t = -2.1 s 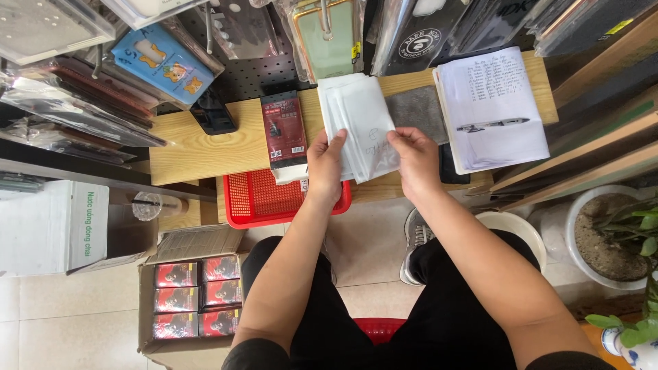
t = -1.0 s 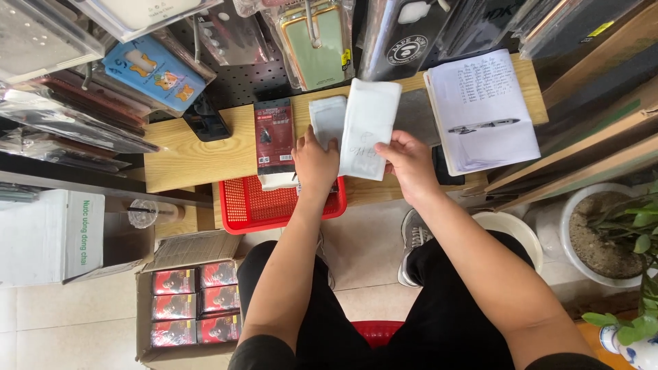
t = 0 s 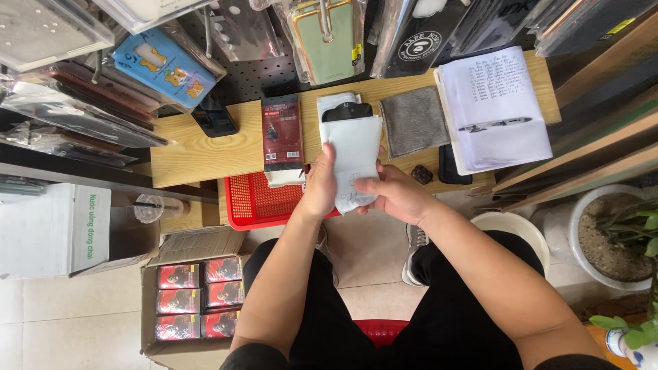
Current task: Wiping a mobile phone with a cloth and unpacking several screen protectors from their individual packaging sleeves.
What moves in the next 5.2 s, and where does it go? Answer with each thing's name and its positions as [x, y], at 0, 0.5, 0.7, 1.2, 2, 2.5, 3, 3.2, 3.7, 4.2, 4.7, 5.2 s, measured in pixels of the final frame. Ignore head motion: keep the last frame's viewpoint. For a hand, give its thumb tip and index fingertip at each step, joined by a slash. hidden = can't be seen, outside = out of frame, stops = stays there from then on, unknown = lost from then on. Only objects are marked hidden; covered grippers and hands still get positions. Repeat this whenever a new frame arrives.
white sleeve with handwriting: [353, 164] [384, 195] [394, 205] [400, 204] [405, 210] [415, 217] [386, 208] [384, 204] [356, 174] [357, 177] [308, 160] [331, 168]
black screen protector with eagle logo: [347, 113] [391, 137] [400, 146] [407, 139] [413, 139] [458, 125] [395, 176] [390, 189] [360, 168] [365, 170] [320, 149] [339, 161]
left hand: [321, 132]/[369, 143] [366, 148]/[413, 172] [367, 160]/[429, 183] [377, 167]/[435, 191] [405, 195]/[431, 184] [408, 196]/[443, 199] [372, 153]/[424, 168] [367, 152]/[418, 164] [334, 145]/[374, 143] [338, 144]/[380, 143] [291, 134]/[338, 124] [306, 140]/[356, 137]
right hand: [350, 180]/[345, 181] [420, 134]/[383, 114] [433, 140]/[385, 126] [445, 135]/[390, 118] [452, 118]/[404, 103] [517, 85]/[472, 71] [420, 128]/[390, 120] [417, 133]/[387, 123] [379, 178]/[376, 125] [377, 187]/[360, 140] [337, 235]/[314, 203] [359, 217]/[331, 184]

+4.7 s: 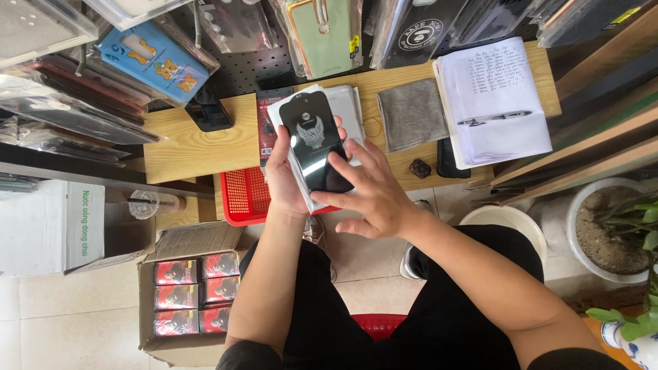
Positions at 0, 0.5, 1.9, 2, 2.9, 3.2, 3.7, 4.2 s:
white sleeve with handwriting: [305, 156] [328, 164] [344, 170] [349, 175] [325, 162] [323, 162] [360, 179] [350, 176]
black screen protector with eagle logo: [317, 145] [337, 157] [353, 167] [360, 172] [334, 157] [330, 156] [373, 181] [360, 176]
left hand: [287, 129]/[335, 119] [302, 135]/[354, 132] [321, 131]/[368, 133] [329, 133]/[374, 137] [301, 130]/[348, 129] [297, 131]/[348, 129] [357, 143]/[390, 145] [337, 147]/[379, 147]
right hand: [335, 233]/[311, 199] [357, 214]/[329, 180] [353, 207]/[329, 174] [359, 201]/[335, 164] [342, 242]/[314, 202] [338, 239]/[311, 204] [372, 185]/[354, 140] [385, 166]/[376, 116]

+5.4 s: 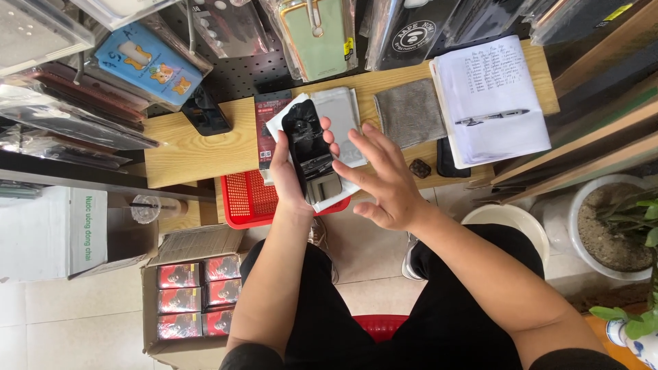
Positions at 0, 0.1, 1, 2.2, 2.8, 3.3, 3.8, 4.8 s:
white sleeve with handwriting: [308, 155] [301, 153] [297, 156] [312, 153] [355, 171] [357, 157] [345, 149] [348, 150]
black screen protector with eagle logo: [311, 151] [305, 149] [298, 146] [333, 153] [369, 184] [368, 175] [404, 160] [393, 170]
left hand: [281, 130]/[327, 120] [271, 126]/[314, 112] [254, 130]/[300, 111] [317, 133]/[325, 121] [374, 170]/[369, 125] [385, 175]/[353, 118] [353, 148]/[342, 116] [358, 146]/[347, 120]
right hand: [357, 214]/[331, 167] [353, 221]/[328, 173] [358, 209]/[336, 168] [355, 220]/[328, 188] [384, 183]/[359, 148] [373, 159]/[377, 112] [431, 120]/[388, 103] [414, 138]/[382, 113]

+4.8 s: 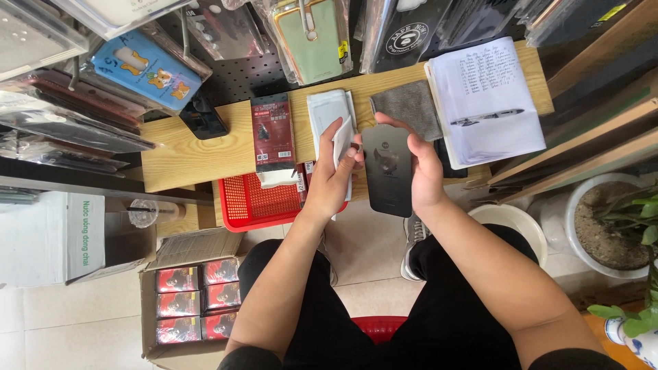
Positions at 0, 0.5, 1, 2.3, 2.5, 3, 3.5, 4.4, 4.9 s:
white sleeve with handwriting: [343, 152] [344, 151] [345, 150] [349, 154] [350, 155] [351, 157] [355, 179] [362, 163] [359, 163]
black screen protector with eagle logo: [389, 171] [388, 168] [390, 167] [400, 159] [398, 161] [407, 160] [410, 147] [405, 131] [402, 133]
left hand: [353, 148]/[343, 122] [350, 149]/[344, 124] [350, 149]/[345, 123] [352, 152]/[354, 153] [354, 154]/[356, 153] [352, 160]/[358, 152] [357, 156]/[356, 152] [363, 161]/[366, 159] [364, 161]/[368, 157]
right hand: [409, 139]/[377, 115] [407, 128]/[376, 111] [410, 128]/[374, 113] [416, 132]/[400, 98] [412, 136]/[396, 100] [423, 123]/[400, 97] [438, 107]/[417, 86] [454, 94]/[444, 90] [446, 93]/[446, 94]

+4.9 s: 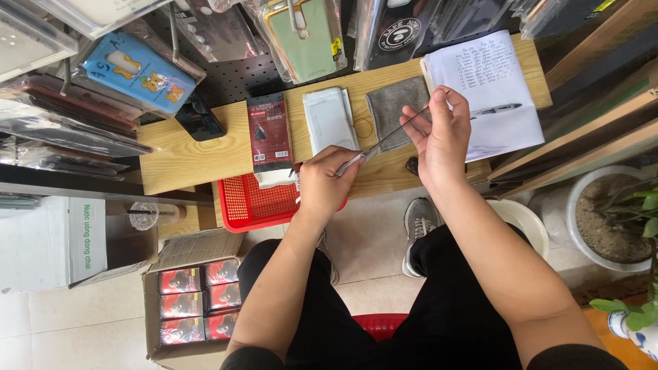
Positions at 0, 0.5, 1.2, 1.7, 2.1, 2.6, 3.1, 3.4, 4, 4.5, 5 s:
white sleeve with handwriting: [355, 161] [355, 165] [348, 180] [350, 180] [354, 171] [356, 172] [337, 159] [318, 173] [360, 159] [370, 173] [353, 182]
black screen protector with eagle logo: [398, 131] [387, 139] hidden hidden hidden hidden hidden hidden hidden hidden hidden
left hand: [360, 159]/[364, 155] [366, 159]/[368, 155] [347, 144]/[348, 146] [331, 140]/[338, 139] [360, 156]/[356, 151] [364, 156]/[358, 156] [333, 135]/[334, 140] [274, 124]/[291, 131] [351, 143]/[353, 162] [375, 160]/[363, 172] [338, 141]/[348, 158]
right hand: [440, 89]/[441, 90] [410, 107]/[428, 91] [359, 159]/[351, 129] [360, 159]/[355, 144] [369, 148]/[365, 135] [370, 146]/[368, 138] [336, 186]/[338, 181] [320, 216]/[328, 221] [356, 141]/[357, 166] [372, 127]/[380, 146] [377, 127]/[378, 145]

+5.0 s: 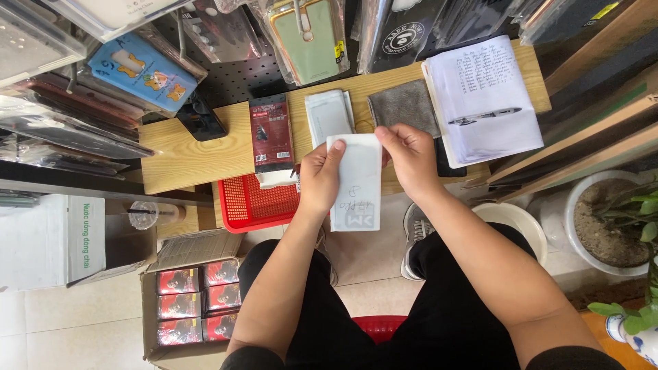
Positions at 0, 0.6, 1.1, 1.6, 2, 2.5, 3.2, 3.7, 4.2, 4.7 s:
white sleeve with handwriting: [356, 182] [338, 155] [272, 143] [273, 141] [270, 137] stops
plain white sleeve: [329, 117] [329, 117] [329, 117] [329, 117] [329, 134] [329, 134] [309, 172] hidden [314, 166] [326, 156]
black screen protector: hidden hidden hidden hidden hidden hidden hidden [322, 113] [311, 101] [303, 92]
left hand: [340, 142]/[350, 159] [313, 129]/[313, 123] [267, 141]/[246, 118] [291, 141]/[262, 129] [296, 152]/[259, 125] [299, 133]/[275, 113] [288, 132]/[355, 129] [290, 144]/[368, 152] [281, 136]/[359, 148] [280, 132]/[357, 142]
right hand: [379, 129]/[379, 146] [341, 167]/[339, 178] [345, 180]/[343, 181] [352, 163]/[357, 161] [340, 155]/[357, 155] [353, 148]/[362, 148] [326, 195]/[331, 206] [326, 187]/[329, 187] [332, 191]/[332, 191] [335, 181]/[333, 181]

